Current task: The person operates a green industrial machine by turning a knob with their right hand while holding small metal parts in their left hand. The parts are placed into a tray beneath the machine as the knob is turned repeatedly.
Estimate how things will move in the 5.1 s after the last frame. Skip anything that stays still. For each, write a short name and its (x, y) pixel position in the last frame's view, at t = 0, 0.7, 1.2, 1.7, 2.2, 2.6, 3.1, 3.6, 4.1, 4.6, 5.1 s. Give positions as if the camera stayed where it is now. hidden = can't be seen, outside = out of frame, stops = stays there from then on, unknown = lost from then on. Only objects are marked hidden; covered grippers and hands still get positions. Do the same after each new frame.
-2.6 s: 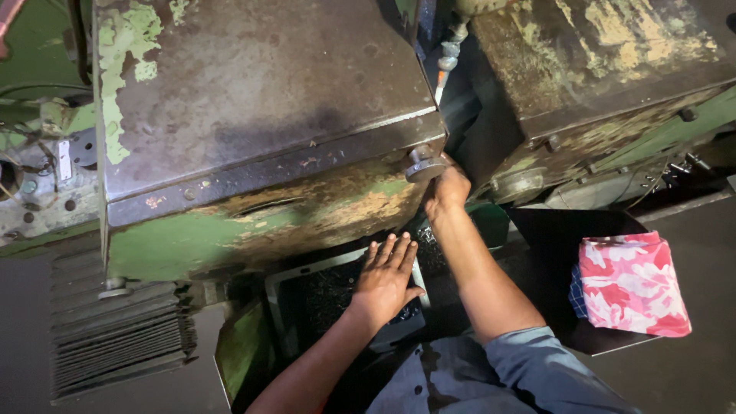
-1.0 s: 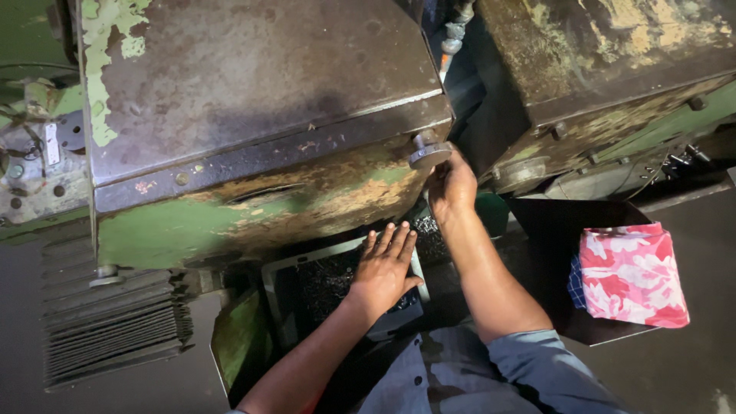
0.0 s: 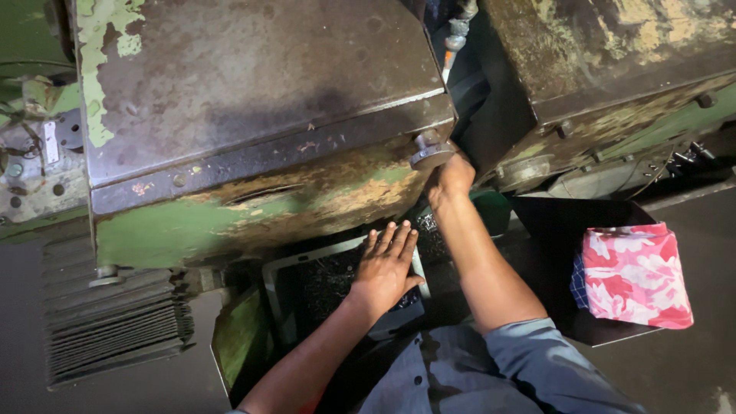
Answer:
round metal knob: (434, 156) (432, 157) (434, 156) (435, 154) (430, 156) (438, 151) (438, 151) (442, 153) (449, 149) (454, 154) (423, 149)

